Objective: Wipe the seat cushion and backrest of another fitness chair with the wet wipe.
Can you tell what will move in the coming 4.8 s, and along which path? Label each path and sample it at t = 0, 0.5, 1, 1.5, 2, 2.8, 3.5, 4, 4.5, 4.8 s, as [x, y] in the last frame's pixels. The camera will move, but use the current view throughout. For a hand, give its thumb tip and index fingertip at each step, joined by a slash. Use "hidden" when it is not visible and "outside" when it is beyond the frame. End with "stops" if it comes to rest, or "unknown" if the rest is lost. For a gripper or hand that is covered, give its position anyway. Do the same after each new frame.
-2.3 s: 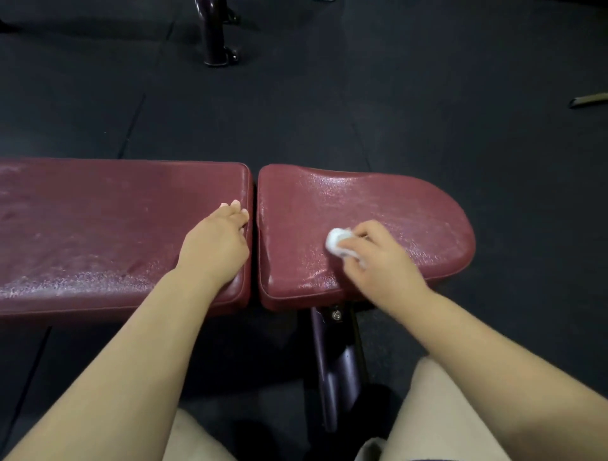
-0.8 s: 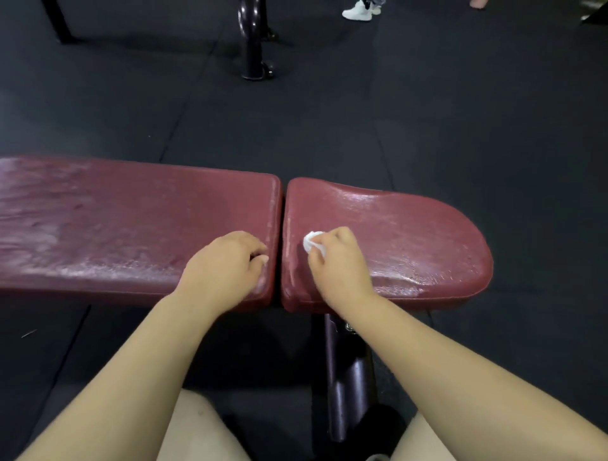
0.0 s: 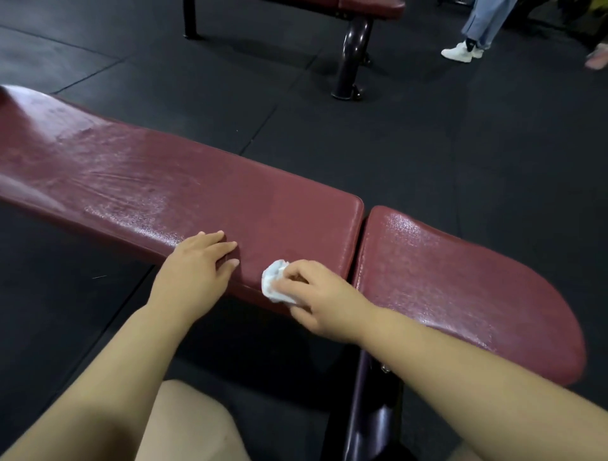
crumpled white wet wipe: [275, 282] [251, 264] [247, 243] [281, 188] [290, 202] [230, 180] [221, 234] [242, 240] [250, 173] [201, 183]
left hand: [233, 261]/[232, 241] [225, 253]/[234, 238] [219, 243]/[222, 227] [216, 244]/[213, 229] [208, 239]/[212, 230] [157, 218]/[160, 219] [151, 228]/[157, 205] [147, 234]/[162, 213] [145, 225]/[157, 219] [130, 220]/[134, 183]
right hand: [299, 292]/[284, 284] [272, 278]/[260, 271] [262, 251]/[254, 257] [284, 203]/[275, 201] [300, 213]/[288, 219] [242, 180]/[240, 190] [234, 253]/[218, 246] [232, 261]/[233, 242] [248, 176]/[249, 170] [204, 183]/[190, 188]

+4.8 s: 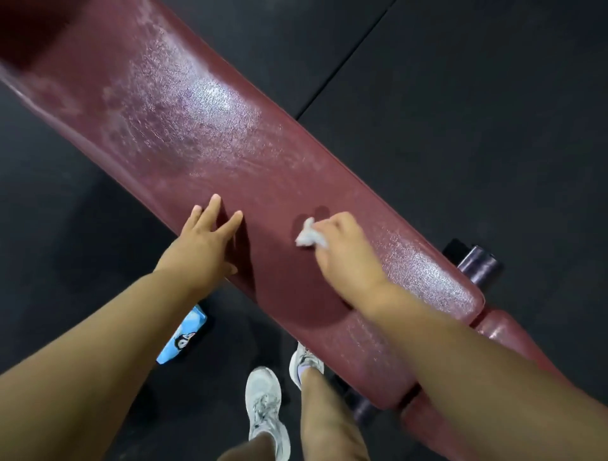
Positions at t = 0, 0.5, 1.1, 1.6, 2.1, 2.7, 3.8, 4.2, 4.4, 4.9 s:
crumpled white wet wipe: [310, 235] [283, 217] [253, 264] [280, 270] [313, 169] [285, 141] [322, 136] [306, 116] [287, 104] [286, 161]
left hand: [234, 266]/[239, 207] [233, 261]/[243, 205] [212, 251]/[237, 204] [210, 238]/[228, 201] [197, 215]/[205, 162] [170, 215]/[180, 146] [161, 162]/[186, 100] [152, 130]/[192, 102] [137, 96]/[182, 85] [149, 104]/[170, 78]
right hand: [313, 240]/[297, 236] [291, 224]/[280, 211] [261, 278]/[250, 258] [264, 295]/[272, 273] [308, 176]/[317, 168] [272, 149]/[285, 139] [320, 145]/[332, 135] [303, 119]/[314, 114] [275, 104]/[295, 105] [274, 160]/[288, 170]

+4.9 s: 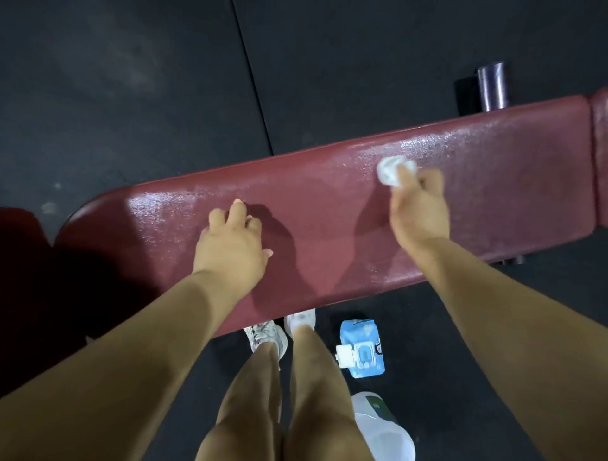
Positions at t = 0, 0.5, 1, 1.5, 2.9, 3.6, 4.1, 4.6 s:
crumpled white wet wipe: [393, 170] [433, 211] [411, 254] [295, 284] [329, 153] [233, 166] [220, 161] [153, 175]
left hand: [271, 246]/[250, 215] [311, 263]/[307, 209] [320, 267]/[305, 214] [271, 277]/[278, 228] [178, 271]/[170, 215] [153, 272]/[125, 216] [118, 291]/[105, 236] [150, 339]/[133, 286]
right hand: [389, 179]/[397, 175] [436, 220]/[437, 213] [419, 270]/[410, 250] [300, 324]/[296, 287] [330, 170]/[334, 145] [241, 183]/[246, 153] [227, 181]/[228, 157] [165, 185]/[159, 167]

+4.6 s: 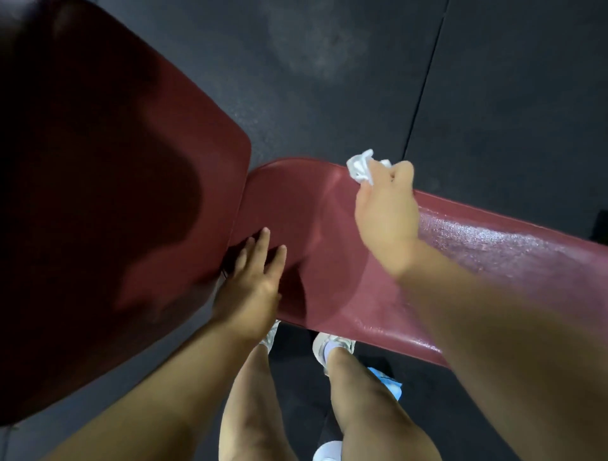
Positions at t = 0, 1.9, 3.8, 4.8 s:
crumpled white wet wipe: [362, 166] [278, 255] [244, 279] outside
left hand: [272, 302]/[281, 248] [90, 284]/[36, 195] [101, 279]/[99, 199] unknown
right hand: [370, 181]/[368, 162] [290, 271]/[286, 242] [242, 284]/[242, 273] outside

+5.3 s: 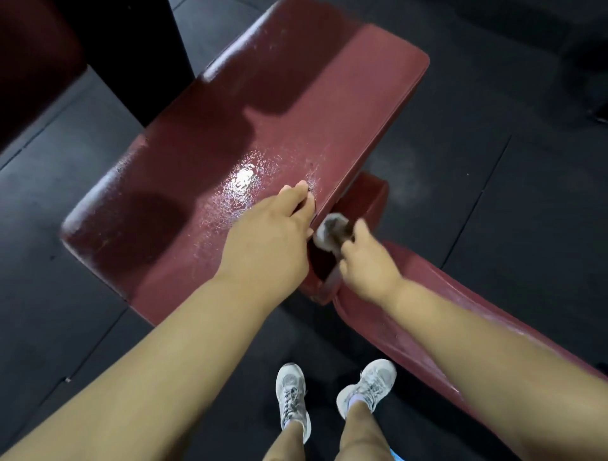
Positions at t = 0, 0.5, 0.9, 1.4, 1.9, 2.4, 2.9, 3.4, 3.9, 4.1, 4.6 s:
crumpled white wet wipe: [331, 232] [348, 212] [343, 289] [375, 267] [380, 217] [381, 212] [366, 241] [353, 267] [355, 270] [377, 240] [393, 179]
left hand: [294, 236]/[300, 206] [301, 224]/[304, 197] [290, 272]/[300, 256] [320, 299]/[320, 274] [327, 281]/[328, 265] [323, 277]/[329, 259] [324, 276]/[328, 259] [323, 281]/[326, 259] [324, 280]/[327, 259] [324, 281]/[326, 260] [332, 277]/[331, 263]
right hand: [349, 252]/[350, 248] [364, 238]/[362, 227] [357, 308]/[350, 291] [383, 276]/[380, 254] [380, 228]/[373, 227] [380, 221]/[380, 221] [367, 249]/[367, 250] [355, 273]/[352, 274] [351, 284]/[348, 282] [378, 239]/[373, 247] [397, 194]/[392, 176]

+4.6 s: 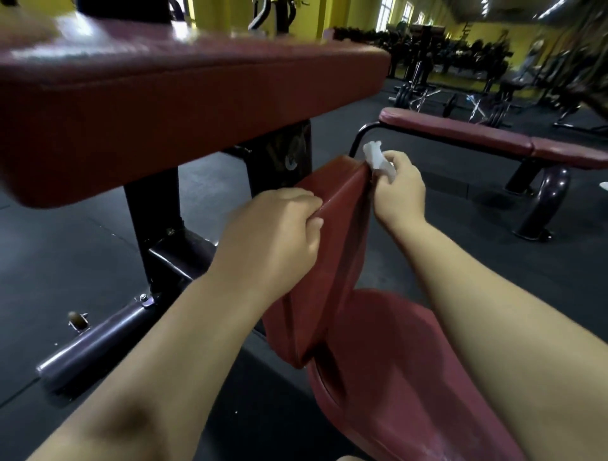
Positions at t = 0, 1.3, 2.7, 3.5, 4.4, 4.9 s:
crumpled white wet wipe: [377, 159] [363, 280] [265, 339] [328, 354] [476, 241] outside
left hand: [319, 217]/[314, 214] [327, 205]/[323, 194] [258, 265]/[269, 227] [263, 272]/[258, 229] [322, 208]/[298, 200] unknown
right hand: [384, 174]/[375, 158] [368, 290]/[360, 282] [281, 350]/[275, 355] [351, 358]/[343, 377] [478, 219]/[449, 231] outside

